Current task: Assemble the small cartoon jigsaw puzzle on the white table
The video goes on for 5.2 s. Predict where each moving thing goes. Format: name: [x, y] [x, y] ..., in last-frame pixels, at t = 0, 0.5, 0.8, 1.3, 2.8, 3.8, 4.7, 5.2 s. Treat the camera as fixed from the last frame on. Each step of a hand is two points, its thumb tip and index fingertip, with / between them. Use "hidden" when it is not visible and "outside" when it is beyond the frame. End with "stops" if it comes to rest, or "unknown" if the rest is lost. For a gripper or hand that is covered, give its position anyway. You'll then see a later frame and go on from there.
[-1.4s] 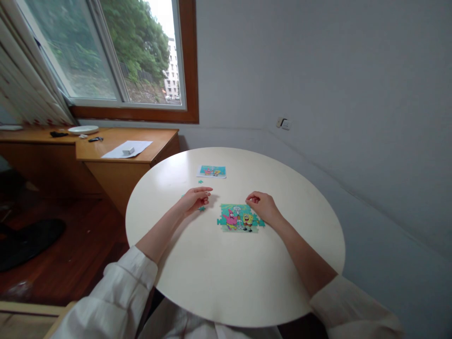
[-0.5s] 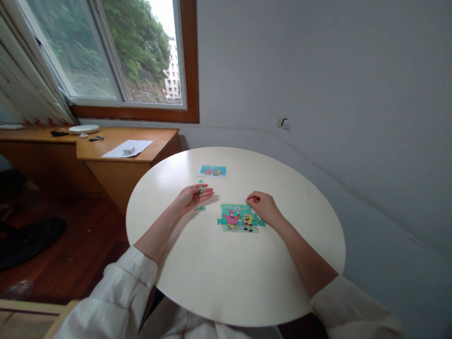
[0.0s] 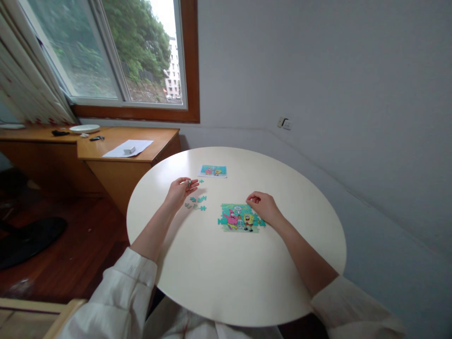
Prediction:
light teal jigsaw piece: [190, 184] [197, 185] [206, 194] [216, 198] [248, 201] stops
left hand: [192, 180]/[190, 181] [199, 184]/[198, 184] [209, 191]/[204, 192] [216, 196]/[213, 196] [216, 204]/[220, 204] [217, 204]/[219, 206] [212, 198]/[216, 200] [213, 199]/[216, 200]

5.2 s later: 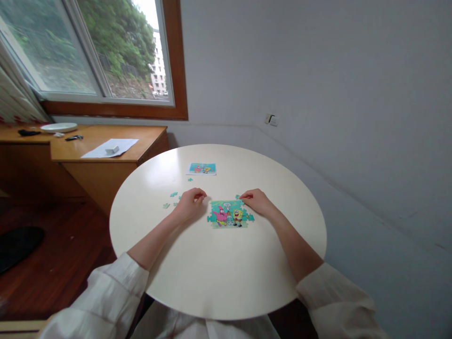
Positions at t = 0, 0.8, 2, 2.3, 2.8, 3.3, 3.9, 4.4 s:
teal jigsaw edge piece: [174, 194] [174, 194] [174, 195] [174, 194] [197, 195] [206, 204] [207, 206] [208, 208]
left hand: [202, 197]/[206, 198] [210, 209]/[214, 208] [173, 196]/[173, 195] [173, 195]/[174, 194] [197, 194]/[198, 194] [204, 202]/[203, 203] [207, 206]/[208, 206] [208, 211]/[208, 212]

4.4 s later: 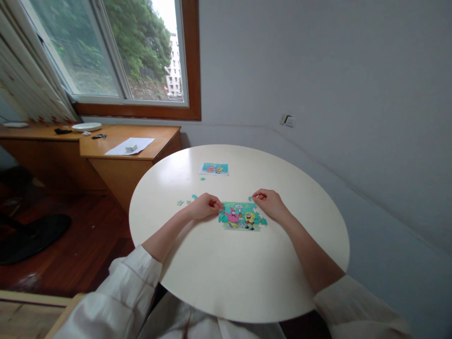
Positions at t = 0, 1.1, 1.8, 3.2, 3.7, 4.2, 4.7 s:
left hand: [221, 211]/[221, 212] [220, 211]/[221, 211] [214, 200]/[215, 202] [194, 196]/[194, 197] [195, 199]/[194, 197] [196, 199]/[191, 198] [194, 194]/[190, 197]
right hand: [254, 199]/[253, 200] [253, 199]/[252, 200] [254, 199]/[253, 200] [241, 208]/[238, 207] stops

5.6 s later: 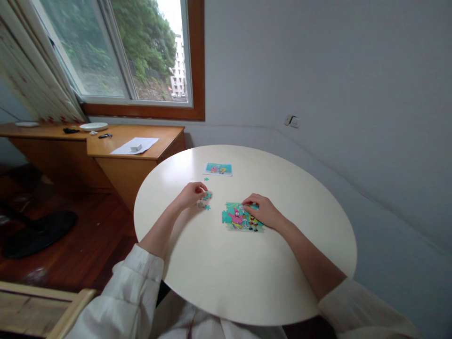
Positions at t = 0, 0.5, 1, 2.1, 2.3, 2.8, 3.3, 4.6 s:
turquoise jigsaw piece: [204, 194] [223, 197] [233, 201] [261, 195] [261, 198] [265, 208] [265, 215] [267, 214]
left hand: [206, 195]/[207, 194] [223, 197]/[222, 196] [234, 202]/[229, 201] [228, 201]/[226, 202] [228, 202]/[225, 203] [227, 203]/[225, 204] [226, 204]/[225, 205] [224, 202]/[222, 203]
right hand: [245, 207]/[243, 206] [246, 201]/[241, 201] [239, 202]/[234, 201] [261, 196]/[260, 195] [260, 196]/[260, 195] [264, 208]/[265, 205] [264, 215]/[266, 213] [268, 214]/[265, 210]

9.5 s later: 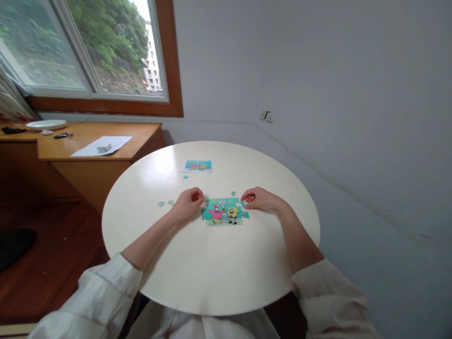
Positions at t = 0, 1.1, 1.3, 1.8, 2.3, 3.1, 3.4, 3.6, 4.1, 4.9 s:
teal-green jigsaw piece: hidden [184, 196] [184, 196] [184, 196] [183, 196] [183, 196] [182, 196] [182, 195] [186, 195] [196, 205]
left hand: [203, 199]/[202, 201] [190, 184]/[188, 186] [182, 180]/[183, 181] [172, 183]/[172, 184] [184, 193]/[184, 193] [180, 198]/[186, 194] [181, 198]/[183, 197] [182, 199]/[183, 196] [188, 194]/[191, 194] [195, 202]/[195, 203]
right hand: [244, 208]/[242, 203] [243, 195]/[242, 195] [242, 191]/[240, 192] [241, 190]/[240, 192] [241, 192]/[238, 193] stops

